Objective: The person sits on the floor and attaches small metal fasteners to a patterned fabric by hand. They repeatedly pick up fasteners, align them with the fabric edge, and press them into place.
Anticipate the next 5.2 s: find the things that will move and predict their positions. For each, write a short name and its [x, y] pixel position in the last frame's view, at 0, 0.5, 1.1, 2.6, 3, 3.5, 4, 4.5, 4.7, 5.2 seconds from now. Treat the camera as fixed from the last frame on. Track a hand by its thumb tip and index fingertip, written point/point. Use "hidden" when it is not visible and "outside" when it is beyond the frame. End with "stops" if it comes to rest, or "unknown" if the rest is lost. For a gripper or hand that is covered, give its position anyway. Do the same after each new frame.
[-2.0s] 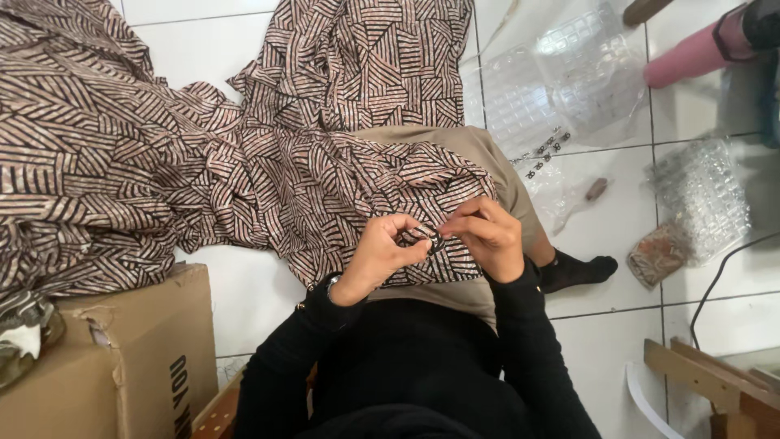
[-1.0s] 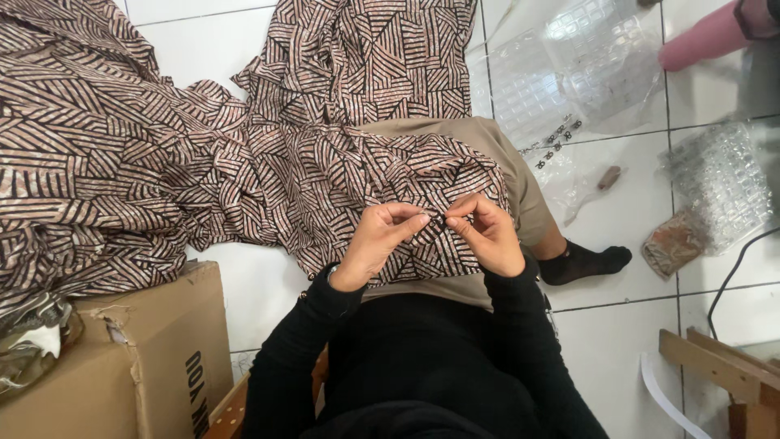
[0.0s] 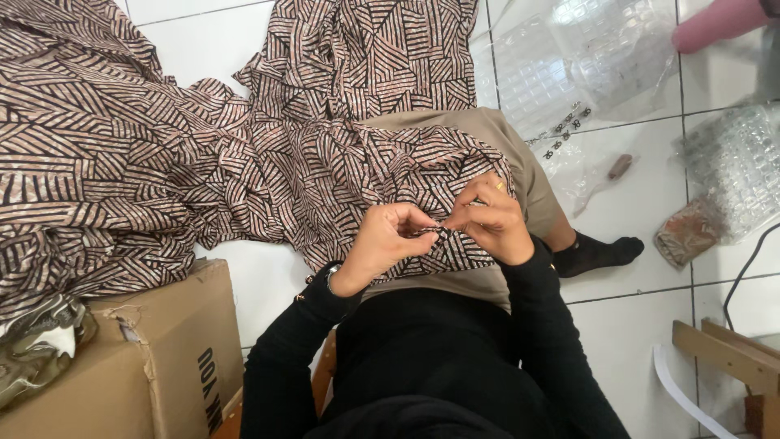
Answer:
left hand: [435, 238]/[435, 228] [436, 241]/[436, 232] [433, 228]/[431, 221] [414, 243]/[405, 225] [416, 247]/[405, 230] [416, 252]/[406, 235] [418, 257]/[409, 238] [413, 236]/[404, 224] [410, 225]/[398, 214] [416, 233]/[400, 224]
right hand: [465, 220]/[448, 222] [459, 227]/[450, 228] [450, 218]/[449, 208] [446, 223]/[428, 219] [445, 223]/[427, 222] [441, 228]/[427, 228] [442, 232]/[431, 235] [436, 232]/[424, 230] [466, 261]/[469, 262] [594, 278]/[607, 287]

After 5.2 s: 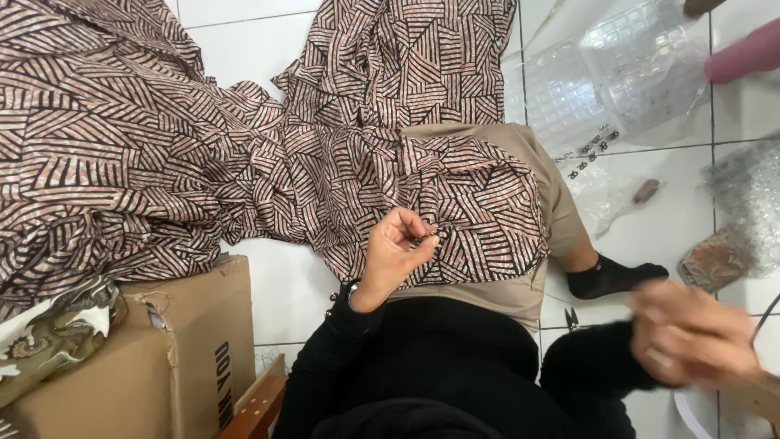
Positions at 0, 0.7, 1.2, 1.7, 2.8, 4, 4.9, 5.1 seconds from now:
left hand: [437, 241]/[422, 232] [444, 264]/[429, 250] [445, 266]/[431, 252] [447, 267]/[436, 254] [430, 227]/[415, 222] [420, 226]/[410, 220] [423, 229]/[417, 219] [423, 229]/[418, 218]
right hand: [618, 298]/[631, 308] [470, 240]/[459, 240] [473, 245]/[461, 242] [476, 247]/[462, 249] [728, 333]/[745, 330] [445, 233]/[443, 223] [447, 237]/[444, 225] [449, 239]/[446, 226]

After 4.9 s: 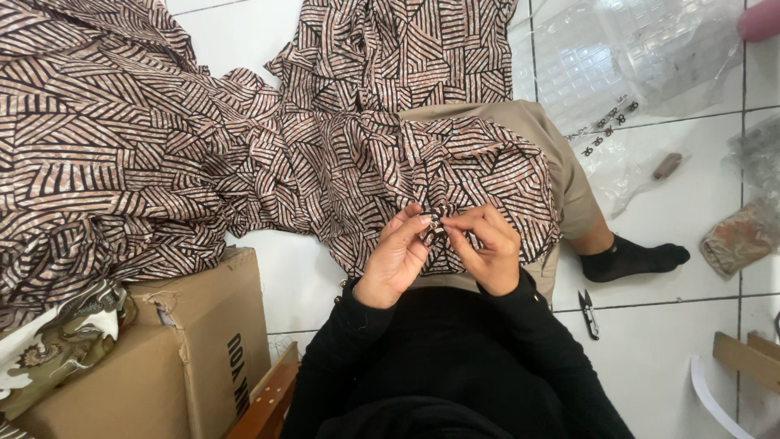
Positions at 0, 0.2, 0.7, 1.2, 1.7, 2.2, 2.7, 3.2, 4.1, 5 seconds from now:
brown and black patterned fabric: [403, 174] [403, 173] [408, 176] [405, 175] [406, 178] [395, 188] [397, 183] [419, 172] [388, 183] [399, 190]
left hand: [426, 219]/[419, 209] [426, 220]/[420, 208] [427, 223]/[421, 210] [435, 230]/[429, 214] [448, 249]/[427, 227] [433, 241]/[411, 221] [437, 249]/[420, 233] [422, 231]/[405, 212] [400, 219]/[382, 207] [415, 208]/[392, 203]
right hand: [451, 229]/[448, 217] [453, 231]/[449, 218] [453, 231]/[450, 218] [450, 226]/[453, 209] [477, 237]/[476, 236] [460, 239]/[462, 203] [450, 258]/[445, 236] [442, 261]/[450, 253] [477, 233]/[483, 222] [692, 377]/[669, 349]

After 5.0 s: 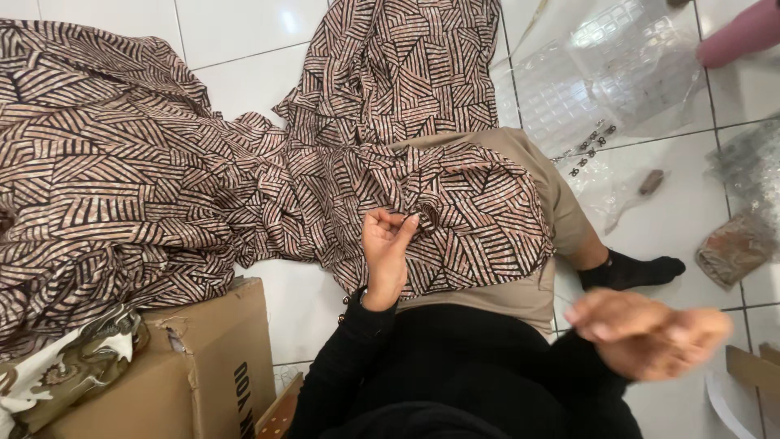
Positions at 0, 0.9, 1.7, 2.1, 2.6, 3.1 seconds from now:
left hand: [413, 221]/[391, 218] [432, 238]/[428, 222] [433, 239]/[433, 221] [436, 243]/[438, 225] [440, 246]/[433, 220] [427, 227]/[409, 206]
right hand: [689, 358]/[663, 332] [462, 236]/[459, 225] [463, 240]/[457, 226] [463, 240]/[459, 230] [456, 241]/[458, 228] [562, 299]/[563, 301]

